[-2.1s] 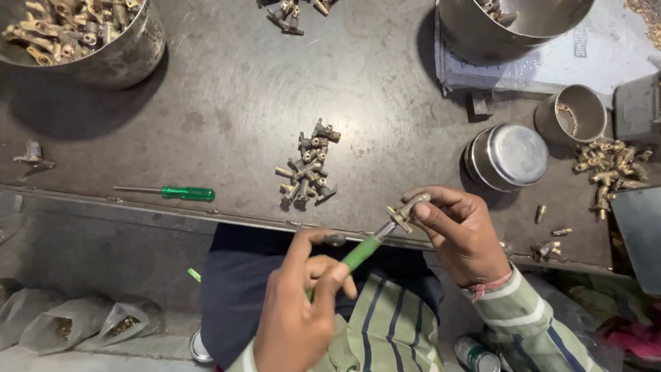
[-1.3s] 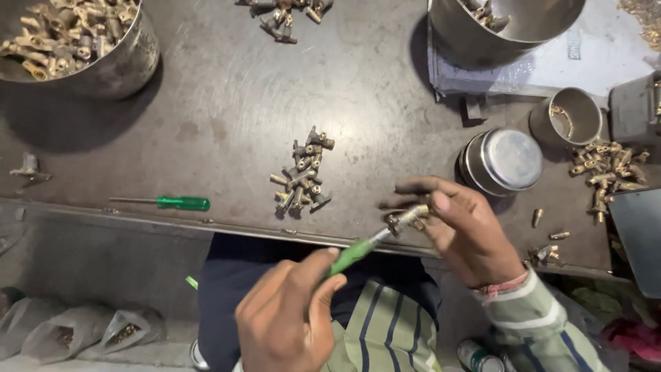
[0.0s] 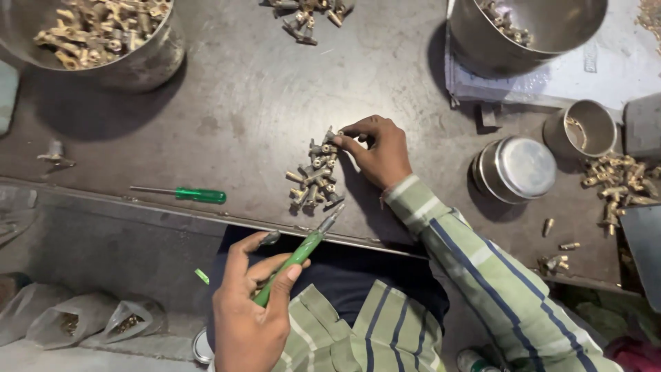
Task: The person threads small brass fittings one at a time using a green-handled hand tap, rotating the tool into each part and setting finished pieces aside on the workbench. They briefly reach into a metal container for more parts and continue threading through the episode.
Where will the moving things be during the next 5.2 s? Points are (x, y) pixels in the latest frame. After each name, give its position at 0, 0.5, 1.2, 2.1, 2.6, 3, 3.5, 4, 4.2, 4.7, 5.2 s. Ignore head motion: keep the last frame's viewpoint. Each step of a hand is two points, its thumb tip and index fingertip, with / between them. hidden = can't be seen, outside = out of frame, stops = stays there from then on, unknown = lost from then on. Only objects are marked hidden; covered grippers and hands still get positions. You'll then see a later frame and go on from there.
green-handled hand tap: (299, 256) (352, 230) (308, 271) (445, 305) (450, 313) (419, 287) (359, 254) (365, 255) (354, 270) (366, 259) (366, 267)
flanged brass fitting: (335, 137) (403, 192) (346, 233) hidden hidden hidden (440, 208) (419, 222) (428, 232) (427, 217) (450, 206)
left hand: (294, 265)/(271, 237) (341, 248)/(335, 210) (302, 283)/(283, 257) (365, 287)/(365, 227) (357, 282)/(373, 232) (390, 298)/(351, 222) (339, 270)/(325, 250) (329, 272)/(343, 249) (328, 280)/(320, 242) (360, 262)/(347, 238) (354, 274)/(344, 244)
right hand: (336, 140)/(347, 131) (417, 196)/(410, 179) (380, 220)/(370, 202) (428, 266)/(410, 237) (431, 268)/(404, 245) (418, 242)/(401, 226) (466, 193)/(446, 185) (433, 220)/(421, 204) (440, 237)/(425, 204) (446, 211)/(428, 202) (472, 201)/(461, 203)

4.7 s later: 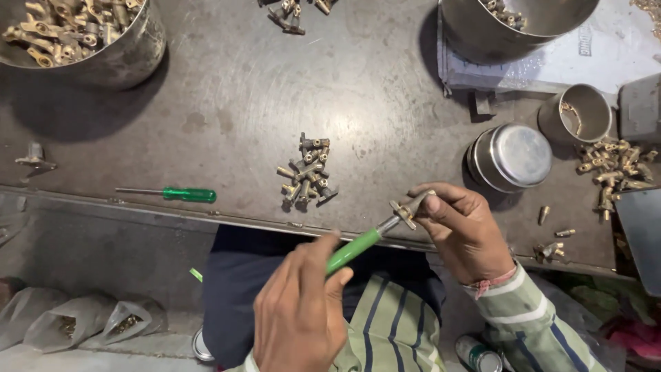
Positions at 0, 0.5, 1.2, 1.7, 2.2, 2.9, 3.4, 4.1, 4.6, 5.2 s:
green-handled hand tap: (350, 253) (352, 261) (359, 241) (332, 261) (328, 238) (278, 243) (290, 257) (322, 258) (280, 290) (354, 260)
flanged brass fitting: (412, 208) (434, 196) (403, 198) (397, 222) hidden hidden hidden hidden hidden hidden
flanged brass fitting: (326, 193) (326, 193) (326, 193) (326, 193) (326, 193) (326, 193) (347, 199) (360, 209) (302, 250) (404, 252)
left hand: (344, 256)/(330, 232) (340, 269)/(330, 239) (346, 256)/(339, 236) (319, 268)/(305, 228) (316, 241)/(316, 198) (273, 255)/(249, 225) (278, 271)/(255, 246) (299, 270)/(291, 235) (270, 301)/(253, 273) (342, 270)/(306, 221)
right hand: (433, 201)/(415, 193) (458, 190)/(448, 193) (426, 183)/(414, 175) (415, 218)/(401, 211) (466, 169)/(439, 169) (385, 198)/(381, 188) (368, 208)/(364, 199) (369, 234)/(375, 224) (357, 239)/(349, 216) (385, 248)/(366, 233)

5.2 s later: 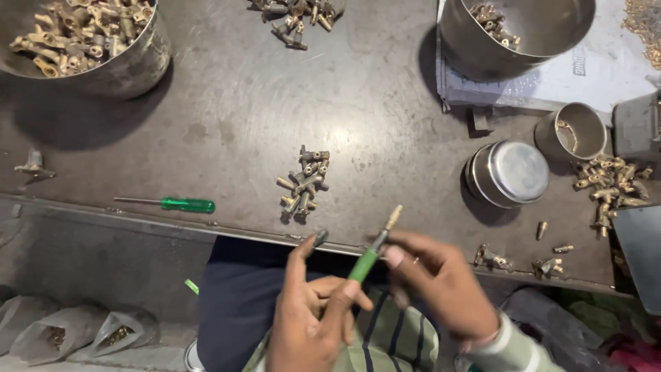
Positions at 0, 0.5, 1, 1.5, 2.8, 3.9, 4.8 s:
green-handled hand tap: (362, 270) (441, 312) (446, 317) (361, 251) (355, 262) (358, 267) (337, 252)
flanged brass fitting: (415, 262) (417, 257) (419, 251) (421, 244) (413, 230) (441, 209) (478, 176)
left hand: (350, 279)/(314, 230) (352, 294)/(356, 231) (337, 289)/(374, 231) (363, 282)/(327, 236) (322, 273)/(336, 259) (351, 276)/(335, 247) (328, 264)/(308, 227)
right hand: (392, 259)/(373, 243) (418, 276)/(399, 246) (429, 272)/(398, 254) (393, 235)/(381, 223) (420, 234)/(410, 225) (451, 208)/(435, 198) (486, 174)/(480, 163)

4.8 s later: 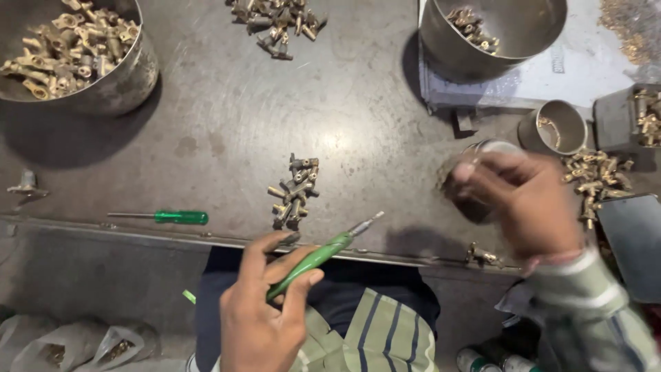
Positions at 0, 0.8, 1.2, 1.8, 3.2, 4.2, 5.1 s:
green-handled hand tap: (321, 256) (263, 273) (323, 259) (283, 298) (435, 323) (333, 272) (342, 262)
flanged brass fitting: hidden (313, 188) (372, 215) (321, 253) hidden (416, 212) (395, 225)
left hand: (313, 269)/(290, 233) (261, 282)/(230, 257) (315, 273)/(301, 247) (283, 308)/(260, 293) (331, 295)/(363, 238) (311, 285)/(299, 261) (323, 279)/(315, 259)
right hand: (467, 171)/(462, 161) (322, 194)/(323, 184) (379, 231)/(377, 225) (385, 233)/(374, 216) (413, 276)/(389, 258) (439, 200)/(420, 194) (408, 225)/(398, 213)

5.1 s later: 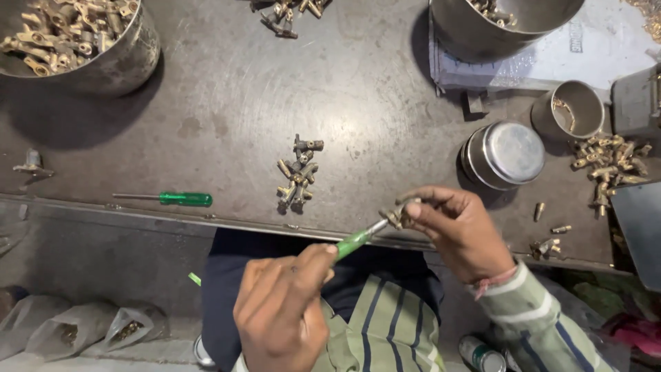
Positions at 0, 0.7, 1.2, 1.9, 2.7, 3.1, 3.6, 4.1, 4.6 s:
green-handled hand tap: (346, 248) (346, 252) (349, 262) (321, 250) (271, 263) (270, 255) (276, 254) (239, 261) (331, 244)
flanged brass fitting: (401, 212) (404, 214) (415, 221) (513, 97) hidden hidden hidden hidden hidden
flanged brass fitting: hidden hidden hidden hidden (303, 173) (355, 183) (346, 180) (351, 183) (357, 186)
small tapered brass plug: hidden hidden hidden hidden (276, 170) (276, 170) (276, 170) (328, 191) (378, 212)
left hand: (327, 266)/(318, 244) (333, 269)/(323, 231) (334, 266)/(321, 230) (316, 255)/(293, 224) (262, 274)/(238, 252) (263, 265)/(237, 243) (270, 264)/(244, 239) (232, 271)/(202, 253) (316, 263)/(302, 232)
right hand: (413, 212)/(404, 200) (422, 206)/(411, 200) (433, 222)/(417, 208) (507, 102)/(505, 92) (311, 187)/(298, 171) (362, 183)/(358, 171) (353, 188)/(349, 165) (279, 169)/(281, 156) (393, 211)/(382, 207)

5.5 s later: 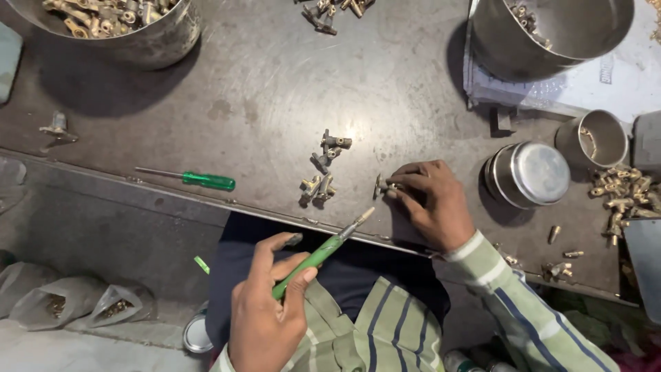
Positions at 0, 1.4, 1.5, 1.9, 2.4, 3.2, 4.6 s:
green-handled hand tap: (319, 257) (364, 264) (377, 269) (452, 310) (455, 307) (389, 249) (368, 265)
flanged brass fitting: (386, 187) hidden hidden hidden hidden (426, 226) (425, 219)
small tapered brass plug: (365, 216) (401, 202) (406, 196) (391, 228) (396, 225) (397, 166) hidden
left hand: (310, 272)/(291, 239) (349, 262)/(331, 221) (366, 271)/(344, 221) (353, 274)/(371, 216) (328, 271)/(385, 216) (390, 284)/(355, 217) (342, 274)/(340, 246)
right hand: (396, 194)/(395, 178) (396, 252)/(374, 240) (399, 246)/(380, 233) (424, 268)/(405, 239) (428, 257)/(404, 235) (399, 216)/(388, 207) (439, 218)/(428, 205)

